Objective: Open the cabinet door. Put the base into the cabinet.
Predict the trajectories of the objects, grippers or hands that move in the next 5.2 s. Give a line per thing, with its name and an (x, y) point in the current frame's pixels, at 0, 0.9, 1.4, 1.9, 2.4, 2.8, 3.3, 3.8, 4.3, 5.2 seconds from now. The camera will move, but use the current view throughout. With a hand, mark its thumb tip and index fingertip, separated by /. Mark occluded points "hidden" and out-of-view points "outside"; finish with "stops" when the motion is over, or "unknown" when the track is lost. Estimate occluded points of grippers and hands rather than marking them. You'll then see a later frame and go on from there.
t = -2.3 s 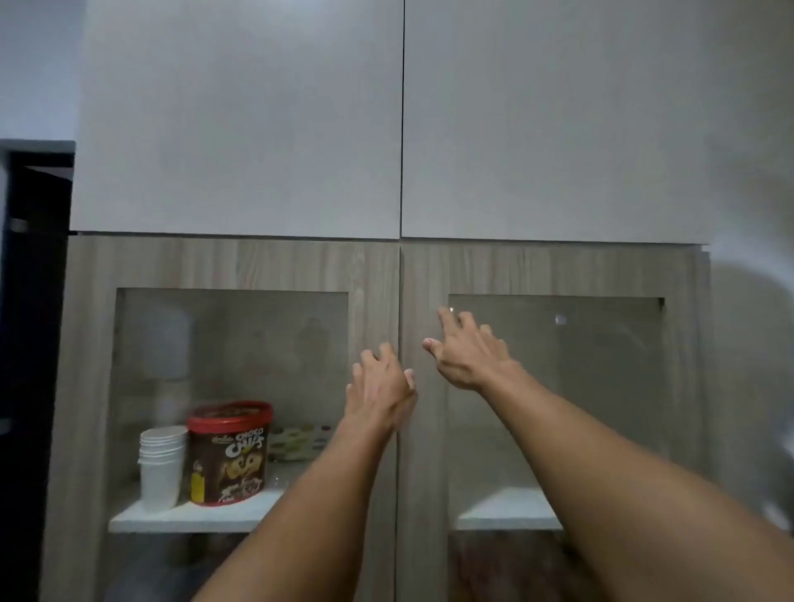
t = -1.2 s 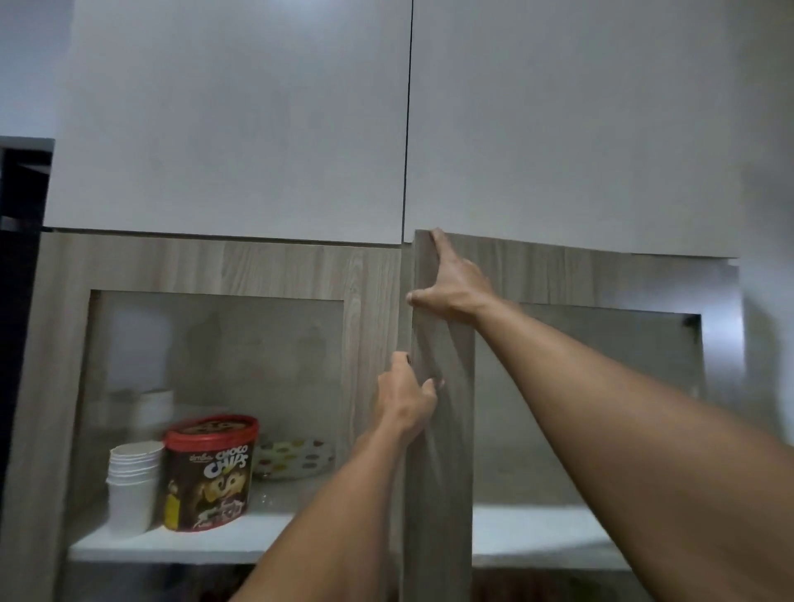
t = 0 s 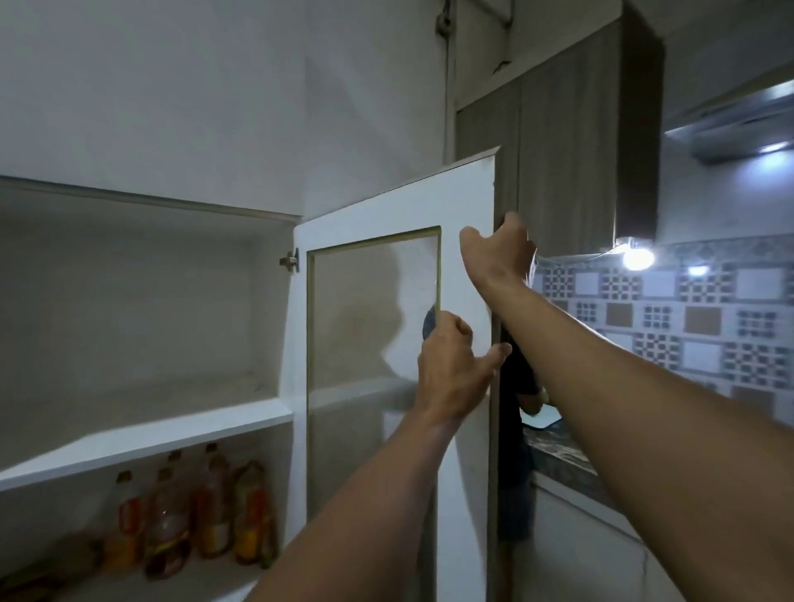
glass-paneled cabinet door: (385, 422) (416, 422) (369, 437) stops
round black kettle base: hidden hidden outside outside outside outside outside outside outside (38, 457)
left hand: (507, 345)/(471, 334) (475, 378)/(442, 359) (122, 522)/(77, 497) outside unknown
right hand: (468, 231)/(489, 227) (486, 260)/(488, 225) (153, 469)/(165, 425) outside outside outside outside outside outside outside/(46, 434)

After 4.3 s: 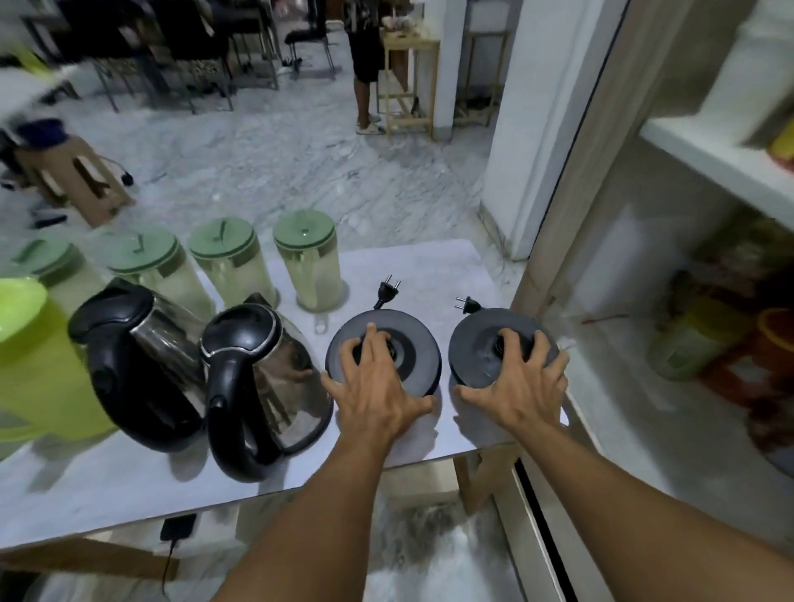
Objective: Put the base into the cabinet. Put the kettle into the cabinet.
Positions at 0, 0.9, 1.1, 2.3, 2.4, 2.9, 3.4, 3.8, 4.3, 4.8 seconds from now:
steel kettle with black handle: (139, 366) (139, 366) (139, 366) (139, 366) (139, 366) (139, 366) (139, 366) (139, 366) (136, 359) (173, 356)
steel kettle with black handle: (263, 387) (263, 387) (263, 387) (263, 387) (263, 387) (263, 387) (263, 387) (263, 387) (257, 380) (282, 374)

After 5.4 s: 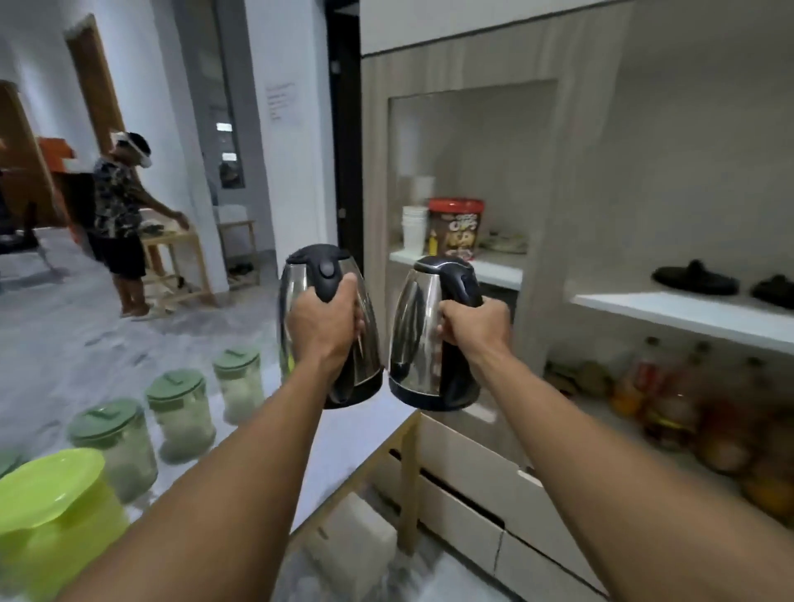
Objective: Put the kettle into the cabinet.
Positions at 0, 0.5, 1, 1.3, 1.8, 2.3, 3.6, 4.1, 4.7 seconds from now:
round black kettle base: (695, 281) (695, 281) (695, 281) (695, 281) (695, 281) (695, 281) (702, 279) (729, 277) (735, 274)
round black kettle base: (777, 293) (777, 293) (777, 293) (777, 293) (777, 293) (777, 293) (782, 293) (792, 285) outside
steel kettle with black handle: (329, 325) (644, 245) (775, 208) (751, 208) (711, 222) (732, 222) (706, 228) (729, 227) (738, 226)
steel kettle with black handle: (435, 333) (785, 288) outside outside outside outside outside outside outside
left hand: (351, 277)/(360, 300) (679, 204)/(683, 222) outside (779, 187)/(771, 198) (731, 200)/(722, 214) (748, 212)/(746, 220) (702, 263)/(695, 258) (730, 262)/(710, 251) (730, 265)/(704, 258)
right hand: (440, 313)/(438, 320) outside outside outside outside outside (789, 282)/outside outside outside

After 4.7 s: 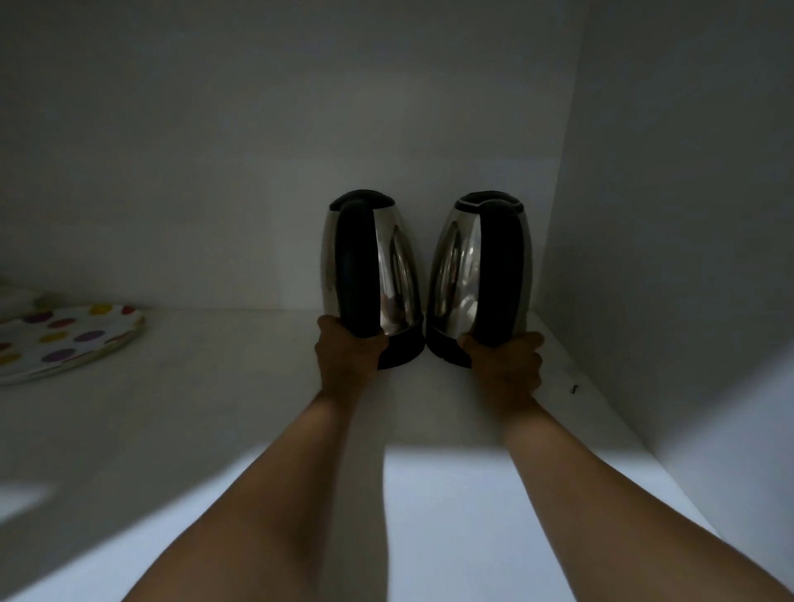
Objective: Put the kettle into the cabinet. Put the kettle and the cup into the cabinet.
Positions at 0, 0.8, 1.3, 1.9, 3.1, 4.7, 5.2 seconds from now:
round black kettle base: (390, 355) (374, 359) stops
lime-yellow plastic pitcher: hidden hidden hidden hidden hidden (209, 284) (215, 263)
clear jug with green lid: hidden hidden hidden hidden hidden (136, 296) (160, 280)
right hand: (461, 338)/(517, 338) outside unknown

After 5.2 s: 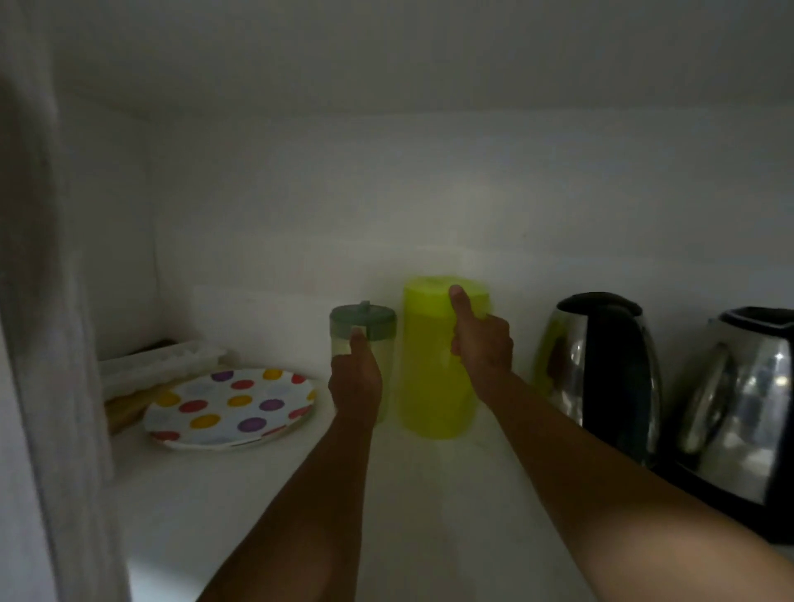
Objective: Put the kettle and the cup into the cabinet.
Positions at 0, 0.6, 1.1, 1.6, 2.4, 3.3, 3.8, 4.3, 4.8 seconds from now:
clear jug with green lid: hidden hidden hidden hidden hidden hidden hidden outside (374, 448)
clear jug with green lid: hidden hidden hidden hidden hidden hidden hidden outside (538, 457)
left hand: (354, 331)/(351, 356) (441, 454)/(387, 415) unknown
right hand: (455, 279)/(457, 326) (483, 422)/(522, 393) unknown

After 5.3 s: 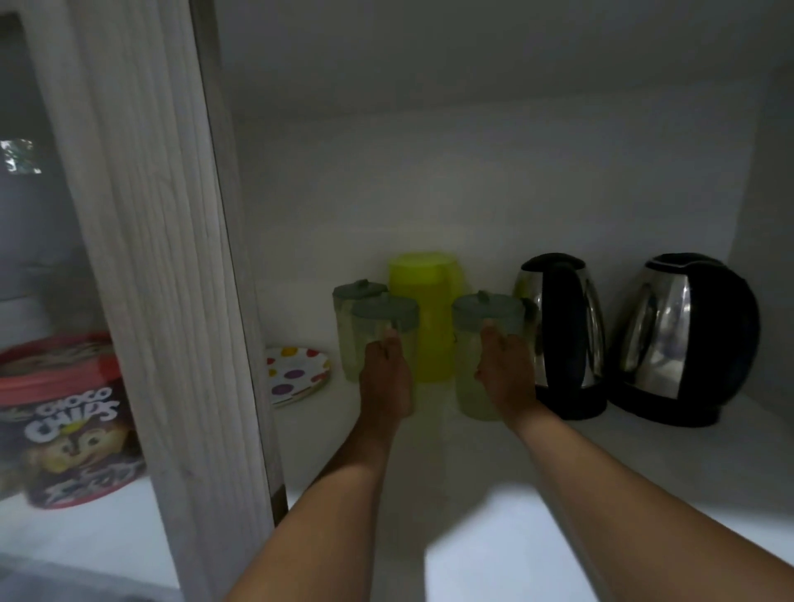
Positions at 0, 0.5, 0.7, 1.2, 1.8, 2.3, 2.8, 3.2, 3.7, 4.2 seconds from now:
left hand: (388, 326)/(402, 351) (428, 394)/(403, 404) (445, 479)/(393, 450) unknown
right hand: (483, 317)/(477, 352) (524, 358)/(555, 364) (531, 442)/(548, 443) unknown

